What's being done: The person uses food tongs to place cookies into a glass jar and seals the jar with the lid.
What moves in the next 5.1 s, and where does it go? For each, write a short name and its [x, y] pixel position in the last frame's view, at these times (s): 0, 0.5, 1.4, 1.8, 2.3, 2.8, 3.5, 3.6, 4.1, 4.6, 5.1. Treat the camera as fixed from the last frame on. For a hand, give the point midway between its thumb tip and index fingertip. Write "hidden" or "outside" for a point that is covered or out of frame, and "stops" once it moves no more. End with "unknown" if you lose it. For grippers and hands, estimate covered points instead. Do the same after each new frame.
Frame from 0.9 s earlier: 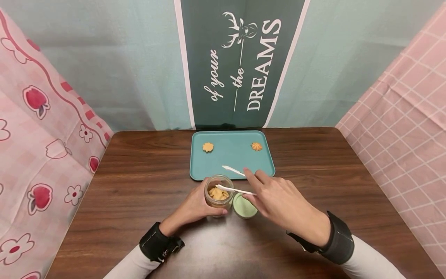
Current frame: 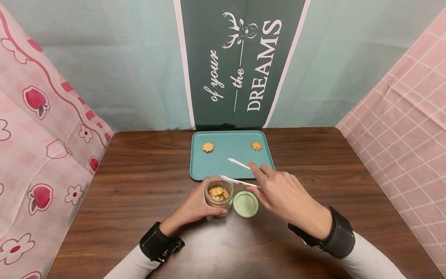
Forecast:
white food tongs: [247, 175] [247, 170] [244, 165] [243, 163] [239, 162] [238, 161] [234, 157] [233, 156] [229, 156] [225, 155] [223, 155]
right hand: [253, 177] [254, 173] [250, 167] [248, 165] [244, 165] [243, 163] [239, 161] [238, 161] [234, 160] [229, 160] [228, 159]

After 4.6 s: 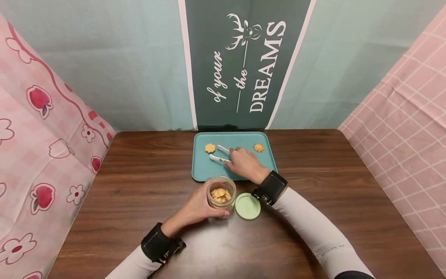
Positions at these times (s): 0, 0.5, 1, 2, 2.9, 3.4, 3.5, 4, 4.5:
flower-shaped yellow cookie: [210, 148] [210, 148] [210, 148] [210, 149] [212, 148] [214, 148] [214, 149] [217, 151] [220, 152]
right hand: [232, 161] [231, 160] [229, 159] [227, 160] [230, 160] [233, 161] [234, 161] [237, 163] [240, 164]

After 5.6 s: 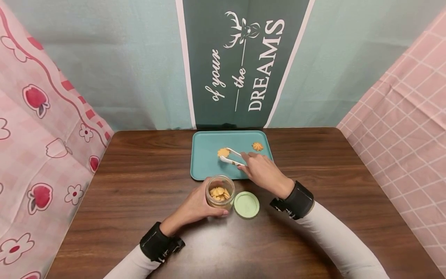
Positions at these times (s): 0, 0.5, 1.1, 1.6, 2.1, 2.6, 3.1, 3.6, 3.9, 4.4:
white food tongs: [238, 160] [240, 163] [242, 165] [243, 171] [244, 173] [242, 182] [243, 190] [243, 192] [246, 189] [255, 175]
flower-shaped yellow cookie: [224, 153] [225, 157] [225, 157] [225, 163] [225, 165] [221, 174] [221, 182] hidden hidden hidden
right hand: [245, 163] [247, 166] [250, 167] [250, 174] [252, 176] [250, 186] [250, 193] [249, 193] [253, 190] [262, 178]

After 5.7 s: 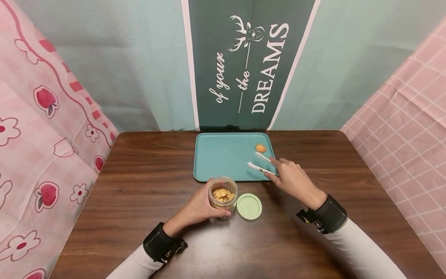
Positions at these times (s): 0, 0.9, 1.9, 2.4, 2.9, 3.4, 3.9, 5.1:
white food tongs: [268, 167] [271, 159] [272, 156] [272, 155] [272, 153] stops
right hand: [274, 167] [278, 161] [280, 158] [279, 159] [278, 156] stops

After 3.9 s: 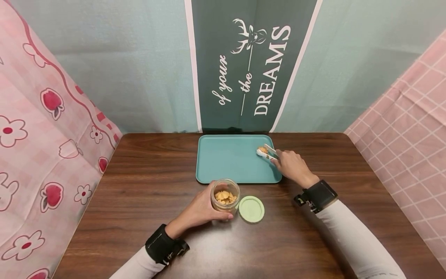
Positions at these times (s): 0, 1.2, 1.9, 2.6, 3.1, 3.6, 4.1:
white food tongs: [274, 156] [271, 155] [270, 158] [269, 159] [266, 161] [262, 165] [257, 172]
swirled golden cookie: [263, 150] [259, 149] [258, 151] [256, 153] [251, 154] [246, 158] [240, 164]
right hand: [280, 159] [277, 158] [277, 159] [275, 161] [273, 163] [269, 167] [265, 174]

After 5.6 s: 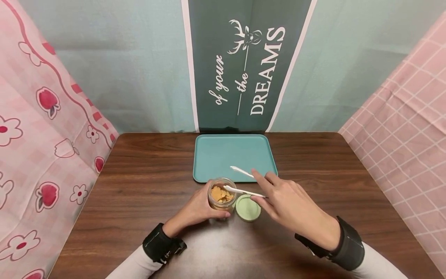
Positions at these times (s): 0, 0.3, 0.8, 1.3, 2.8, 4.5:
white food tongs: [249, 184] [256, 179] [264, 175] [270, 175] [278, 178] [280, 178]
right hand: [256, 186] [264, 182] [271, 178] [276, 177] [286, 181] [287, 185]

